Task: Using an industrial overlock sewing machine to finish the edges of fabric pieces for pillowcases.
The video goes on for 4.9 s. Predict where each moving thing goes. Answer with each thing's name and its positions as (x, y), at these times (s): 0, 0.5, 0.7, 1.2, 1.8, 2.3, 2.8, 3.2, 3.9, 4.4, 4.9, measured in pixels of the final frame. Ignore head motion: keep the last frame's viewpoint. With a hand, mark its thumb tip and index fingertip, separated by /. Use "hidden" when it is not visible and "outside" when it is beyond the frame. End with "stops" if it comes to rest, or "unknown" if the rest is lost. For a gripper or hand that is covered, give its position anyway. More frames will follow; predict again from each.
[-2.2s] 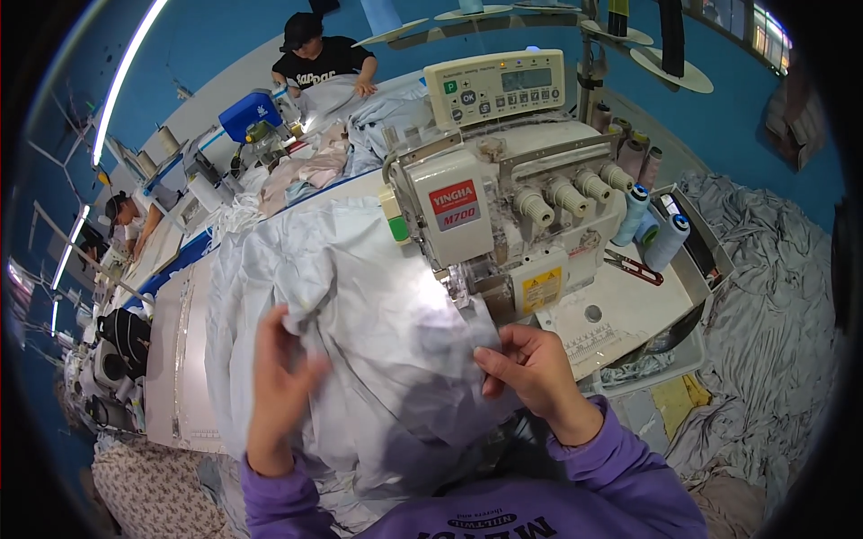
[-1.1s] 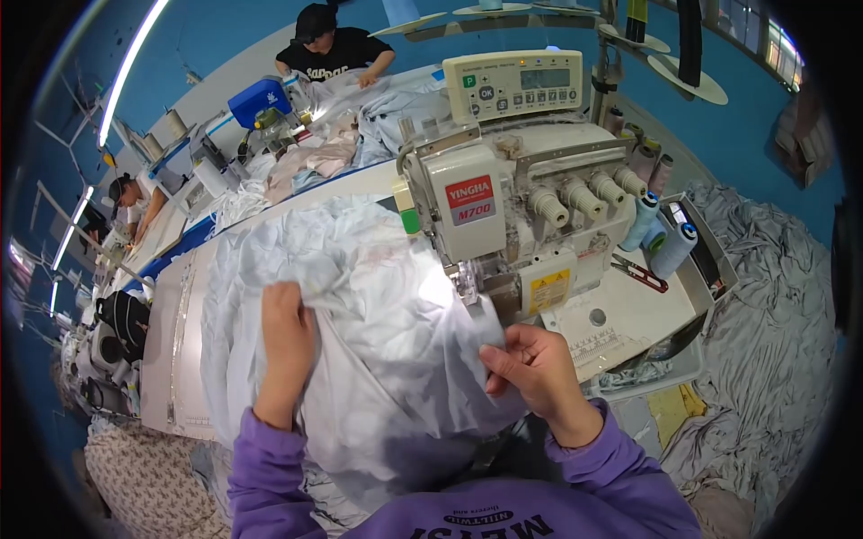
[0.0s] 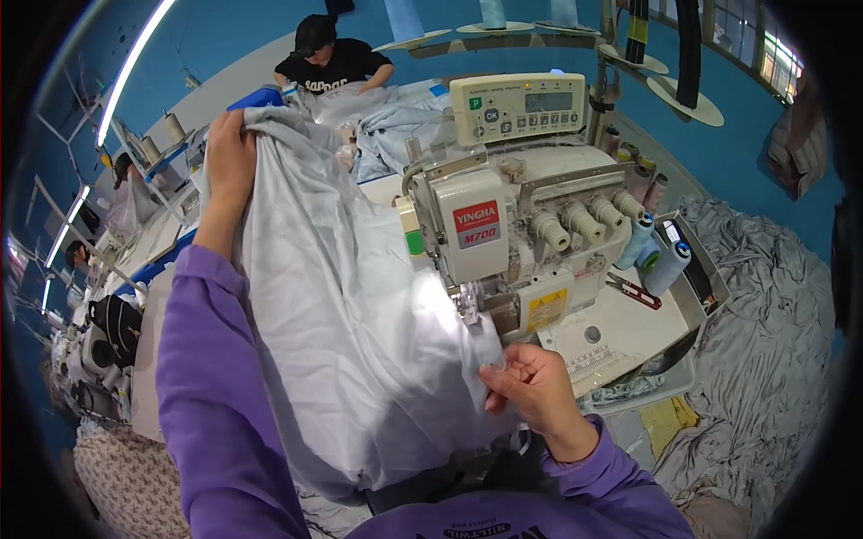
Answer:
pale blue-grey leaf-print fabric cover: (351, 317) (318, 288) (303, 284) (332, 305) (319, 310) (326, 303) (332, 301) (296, 303) (331, 380) (303, 358) (301, 342)
left hand: (249, 127)/(246, 115) (208, 53)/(208, 42) (180, 42)/(179, 30) (370, 400)/(358, 351) (453, 431)/(497, 393) (445, 382)/(465, 374) (438, 378)/(464, 363) (409, 315)/(424, 299) (382, 310)/(405, 284) (380, 334)/(405, 305) (408, 387)/(443, 360)
right hand: (483, 372)/(494, 375) (486, 373)/(499, 384) (484, 376)/(497, 386) (483, 366)/(486, 371) (486, 366)/(489, 373) (488, 373)/(507, 364) (487, 373)/(484, 349) (414, 488)/(420, 480) (597, 468)/(581, 461) (495, 403)/(507, 384) (503, 482)/(519, 474)

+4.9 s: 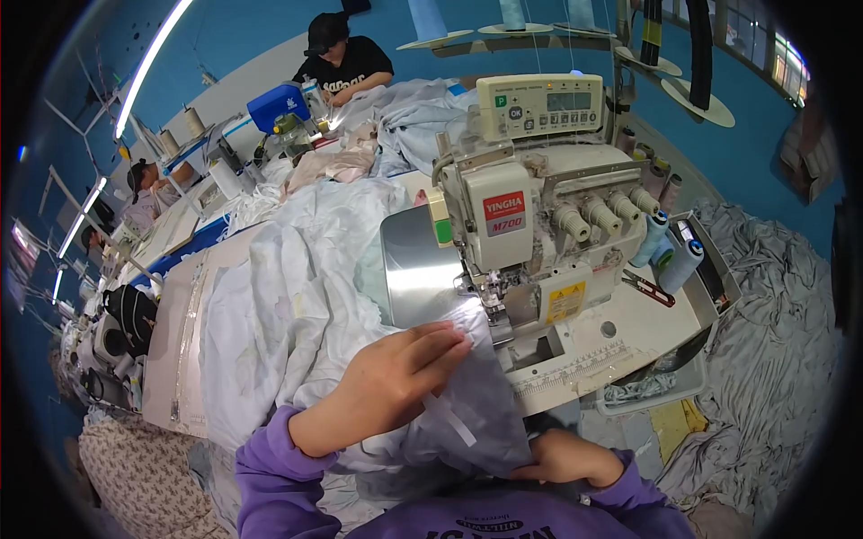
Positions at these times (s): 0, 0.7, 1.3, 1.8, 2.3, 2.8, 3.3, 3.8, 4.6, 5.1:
pale blue-grey leaf-print fabric cover: (324, 330) (339, 319) (351, 310) (359, 340) (367, 338) (367, 336) (372, 337) (373, 329) (393, 297) (373, 338)
left hand: (430, 374)/(465, 347) (454, 367)/(490, 336) (426, 334)/(424, 297) (356, 435)/(346, 434) (318, 407)/(318, 427) (372, 400)/(374, 375) (296, 333)/(290, 331) (255, 257)/(234, 247) (282, 94)/(282, 95) (308, 211)/(306, 204)
right hand: (517, 475)/(532, 468) (506, 373)/(500, 368) (501, 361)/(504, 372) (504, 356)/(505, 365) (501, 363)/(513, 368) (498, 362)/(508, 368) (502, 364)/(506, 360) (500, 362)/(515, 366) (504, 360)/(506, 363) (473, 451)/(467, 442)

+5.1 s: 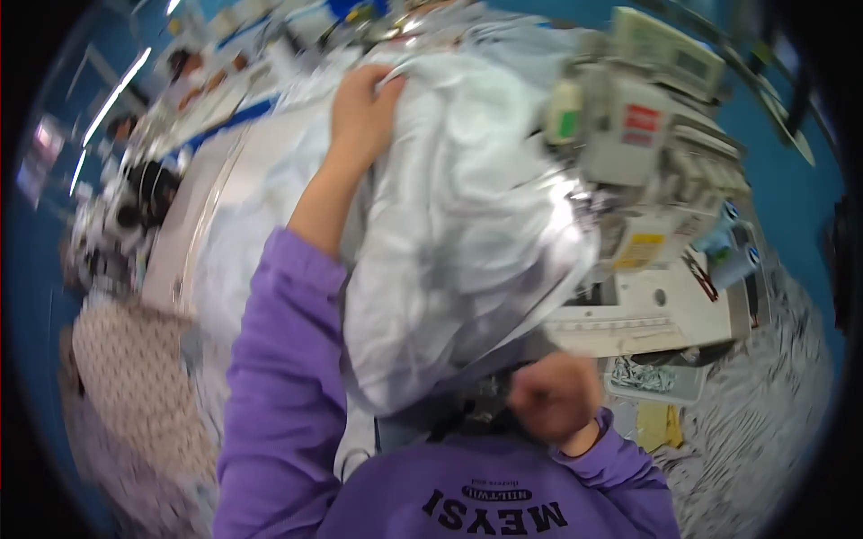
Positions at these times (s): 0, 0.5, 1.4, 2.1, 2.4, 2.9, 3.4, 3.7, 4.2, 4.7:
pale blue-grey leaf-print fabric cover: (431, 236) (366, 286) (350, 282) (326, 328) (332, 177) (460, 271) (402, 247) (425, 259) (438, 244) (449, 249)
left hand: (398, 84)/(395, 78) (350, 424)/(351, 422) (388, 384)/(379, 380) (229, 347)/(230, 337) (287, 450)/(297, 420) (393, 359)/(380, 306) (221, 296)/(208, 287) (334, 329)/(347, 308) (379, 333)/(380, 313) (312, 309)/(304, 303)
right hand: (513, 385)/(513, 373) (418, 407)/(396, 397) (405, 392)/(391, 383) (709, 228)/(699, 199) (748, 218)/(734, 183) (547, 429)/(563, 416) (474, 379)/(476, 366) (476, 422)/(477, 423) (581, 288)/(576, 301) (574, 289)/(571, 301)

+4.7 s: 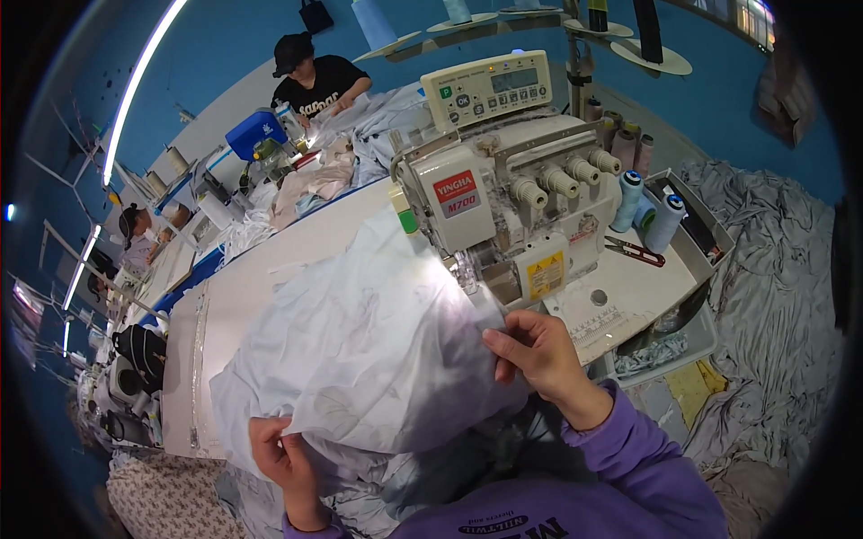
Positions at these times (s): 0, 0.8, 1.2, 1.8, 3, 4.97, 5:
pale blue-grey leaf-print fabric cover: (371, 350) (377, 336) (372, 324) (347, 294) (358, 325) (379, 320) (379, 319)
left hand: (292, 428)/(285, 425) (229, 288)/(230, 283) (211, 227)/(214, 220) (182, 112)/(185, 108) (230, 229)/(221, 220) (263, 228)/(260, 215) (260, 222)/(258, 209)

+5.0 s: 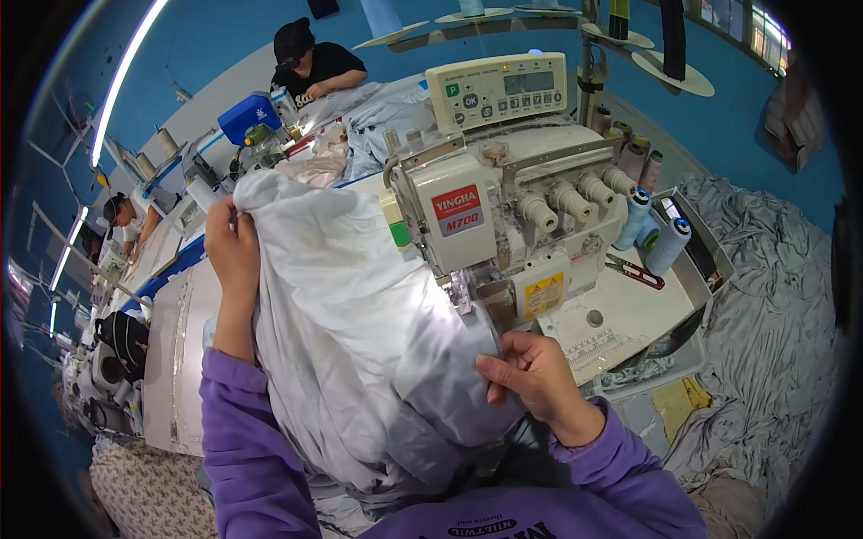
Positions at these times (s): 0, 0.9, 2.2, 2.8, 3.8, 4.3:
pale blue-grey leaf-print fabric cover: (364, 330) (323, 291) (325, 322) (315, 312) (291, 296) (265, 312)
left hand: (244, 216)/(242, 203) (170, 97)/(167, 89) (303, 252)/(296, 238) (449, 372)/(466, 352) (417, 336)/(442, 323) (404, 266)/(419, 255)
right hand: (482, 363)/(490, 370) (480, 365)/(496, 377) (476, 361)/(484, 368) (503, 363)/(509, 348) (472, 357)/(472, 341) (442, 335)/(426, 299)

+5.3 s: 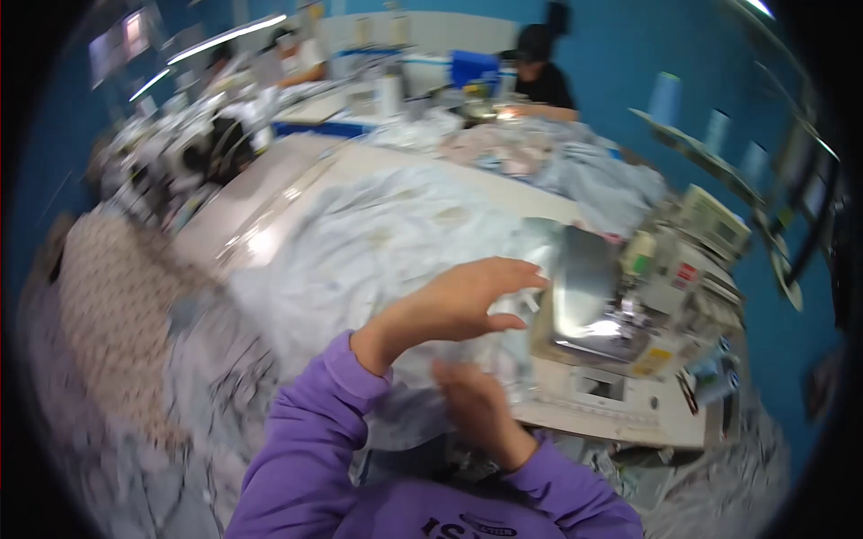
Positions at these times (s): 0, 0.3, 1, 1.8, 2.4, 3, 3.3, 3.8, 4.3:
pale blue-grey leaf-print fabric cover: (384, 263) (374, 322) (335, 428) (120, 455) outside stops
left hand: (523, 319)/(541, 283) (354, 411)/(368, 411) (336, 461)/(343, 436) outside (285, 517)/(268, 505) (306, 502)/(301, 498) (324, 487)/(313, 488) (250, 406)/(239, 399) (257, 357)/(256, 354)
right hand: (446, 400)/(439, 373) (513, 373)/(518, 365) (410, 371)/(398, 345) (315, 410)/(313, 408) (391, 430)/(391, 429) (409, 365)/(401, 354) (376, 350)/(345, 312) (349, 366)/(301, 305) (322, 363)/(302, 303)

